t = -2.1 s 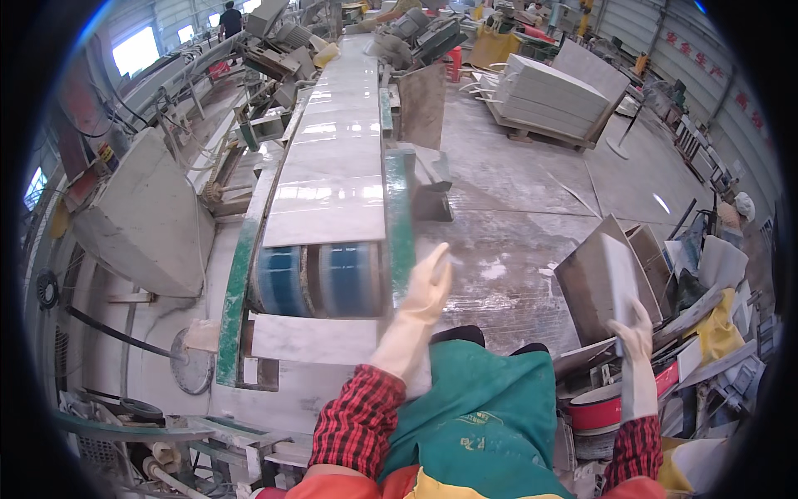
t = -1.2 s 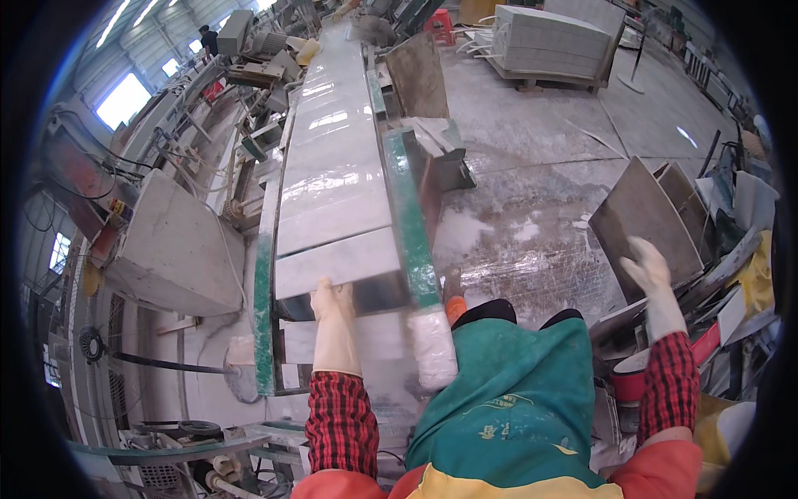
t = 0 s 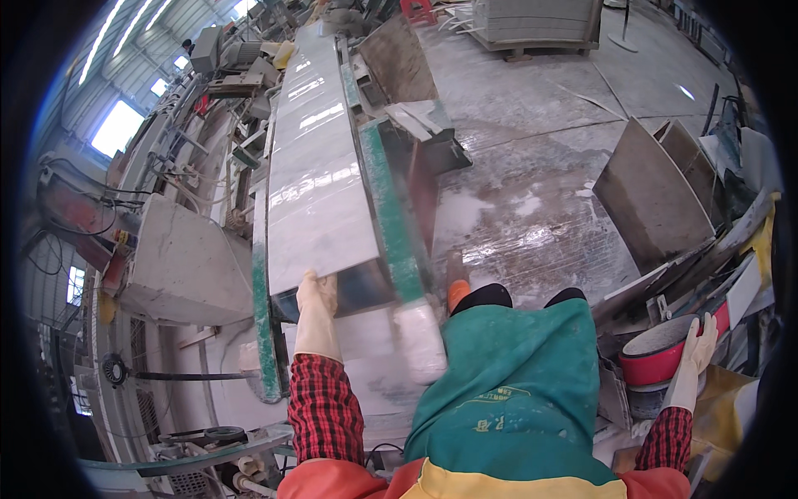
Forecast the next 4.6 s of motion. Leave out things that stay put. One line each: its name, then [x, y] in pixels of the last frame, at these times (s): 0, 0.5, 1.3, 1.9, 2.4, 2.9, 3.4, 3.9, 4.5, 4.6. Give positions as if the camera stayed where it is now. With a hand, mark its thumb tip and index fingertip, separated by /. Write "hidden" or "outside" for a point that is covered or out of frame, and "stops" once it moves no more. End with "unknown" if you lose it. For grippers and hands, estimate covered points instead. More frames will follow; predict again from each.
white rectangular marble tile: [323, 256] [321, 255] [319, 234] stops
left hand: [304, 272]/[313, 265] [303, 278]/[315, 276] [422, 249]/[418, 225] [414, 250]/[412, 226] [415, 248]/[410, 224] [417, 250]/[414, 226] stops
right hand: [698, 322]/[710, 314] [696, 321]/[707, 311] [721, 295]/[728, 294] [723, 298]/[730, 293] [720, 300]/[729, 295] [719, 302]/[728, 297] [716, 304]/[726, 298] [713, 308]/[723, 300] stops

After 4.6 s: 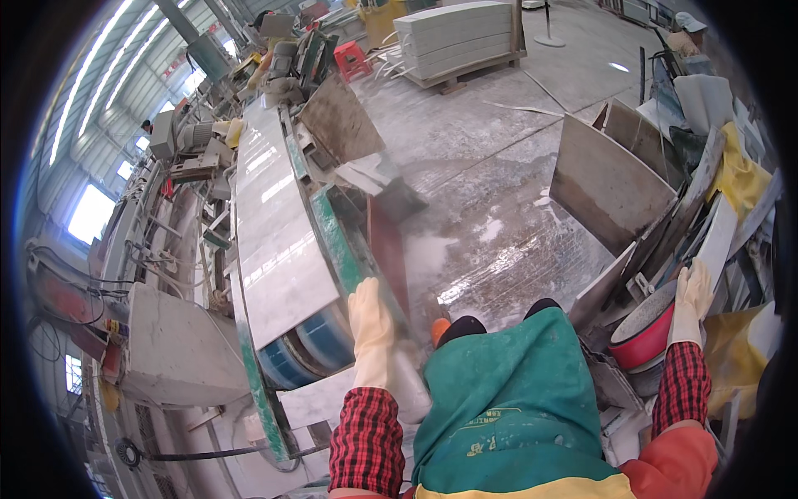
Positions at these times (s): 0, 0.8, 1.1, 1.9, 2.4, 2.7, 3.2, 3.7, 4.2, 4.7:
white rectangular marble tile: [716, 243] [716, 243] [716, 243] [710, 246] [726, 237] [559, 173] [312, 331] [305, 330] [301, 328] [298, 318]
left hand: [377, 300]/[377, 282] [378, 299]/[380, 283] [377, 298]/[379, 284] [375, 299]/[377, 290] [385, 294]/[387, 284] [400, 271]/[395, 256] [308, 341]/[309, 329] [299, 342]/[298, 339] [291, 339]/[297, 334] [292, 338]/[299, 339]
right hand: [688, 271]/[698, 259] [684, 277]/[694, 265] [684, 278]/[693, 267] [676, 286]/[700, 279] [708, 258]/[708, 250] [581, 246]/[576, 202] [389, 335]/[358, 309] [651, 243]/[654, 221] [686, 280]/[696, 268] [681, 290]/[692, 278]

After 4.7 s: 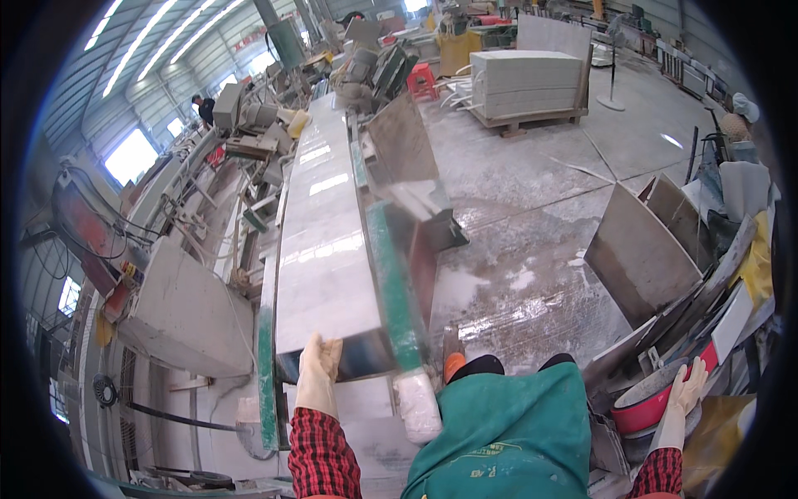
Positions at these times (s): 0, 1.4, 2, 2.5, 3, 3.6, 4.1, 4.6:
white rectangular marble tile: [327, 318] [327, 302] stops
left hand: [315, 335]/[321, 338] [420, 315]/[419, 294] stops
right hand: [687, 368]/[700, 358] [712, 338]/[724, 334] [708, 343]/[720, 339] [705, 345]/[717, 341] [703, 349]/[716, 343] [700, 353]/[713, 347] [697, 357]/[710, 349] unknown

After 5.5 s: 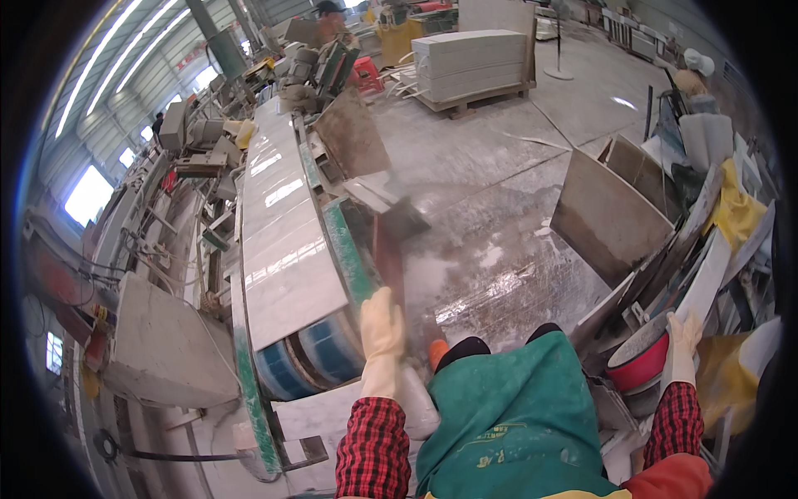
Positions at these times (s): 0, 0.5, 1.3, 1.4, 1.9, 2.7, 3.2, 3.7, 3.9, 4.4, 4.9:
white rectangular marble tile: [703, 282] [716, 263] [318, 341] [312, 344] [308, 338] [306, 338] [301, 336] [303, 332] [301, 333] [301, 333] [296, 322]
left hand: [396, 308]/[389, 290] [397, 305]/[390, 290] [321, 357]/[318, 343] [307, 362]/[302, 354] [303, 354]/[300, 350] [297, 349]/[300, 344] [291, 348]/[296, 344] [295, 344]/[304, 347] [293, 346]/[301, 347] [297, 344]/[305, 358] [399, 317]/[387, 293]
right hand: [673, 319]/[692, 307] [696, 298]/[702, 283] [387, 349]/[352, 337] [385, 341]/[354, 326] [643, 278]/[647, 256] [684, 312]/[693, 302] [681, 316]/[690, 305] [679, 321]/[689, 309] [678, 315]/[688, 305] [683, 295]/[695, 284] [690, 285]/[701, 283]

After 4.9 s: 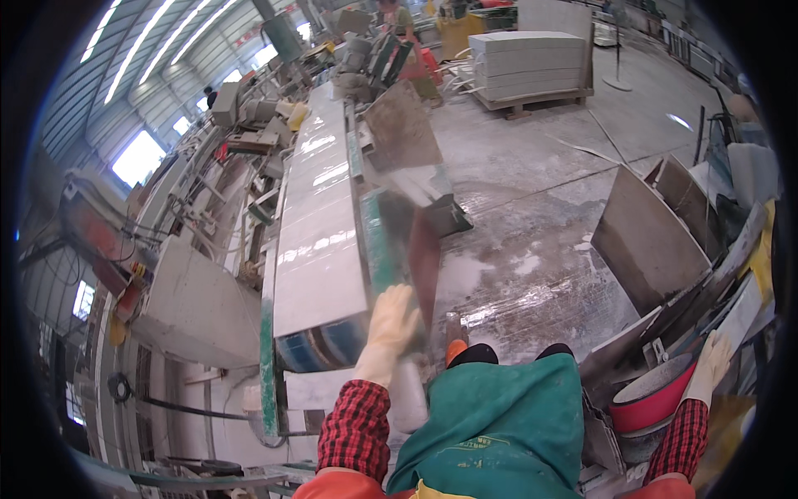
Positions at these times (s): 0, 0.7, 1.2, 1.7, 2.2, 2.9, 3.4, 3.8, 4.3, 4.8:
white rectangular marble tile: [737, 319] [737, 319] [737, 319] [737, 319] [737, 319] [737, 319] [723, 336] [731, 327] [386, 302] [318, 328]
left hand: [416, 312]/[408, 288] [416, 309]/[414, 291] [416, 309]/[413, 292] [416, 309]/[414, 292] [415, 308]/[414, 293] [416, 309]/[414, 292] [413, 306]/[409, 294] [413, 306]/[411, 296] [411, 290]/[427, 280] [314, 345]/[312, 338]
right hand: [715, 335]/[727, 334] [718, 338]/[729, 338] [714, 341]/[726, 340] [712, 344]/[723, 343] [707, 348]/[718, 346] [698, 356]/[715, 345] [694, 356]/[716, 349] [735, 324]/[738, 315] [488, 328]/[471, 279] [473, 315]/[457, 292]

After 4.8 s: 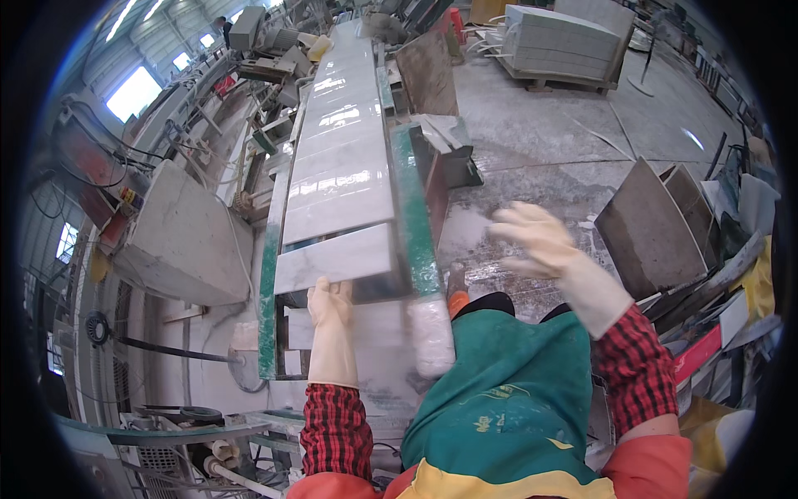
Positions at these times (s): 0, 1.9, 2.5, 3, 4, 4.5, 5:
white rectangular marble tile: [334, 258] [333, 245] [341, 241] [337, 238] hidden hidden hidden
left hand: [324, 278]/[321, 271] [315, 265]/[326, 262] [322, 250]/[330, 258] [319, 254]/[330, 257] [434, 232]/[423, 208] [434, 240]/[428, 220] [426, 238]/[422, 216]
right hand: [512, 257]/[501, 230] [698, 332]/[711, 330] [696, 343]/[709, 338] [709, 331]/[718, 334] [700, 330]/[708, 334] [697, 334]/[705, 337] [692, 334]/[700, 339]

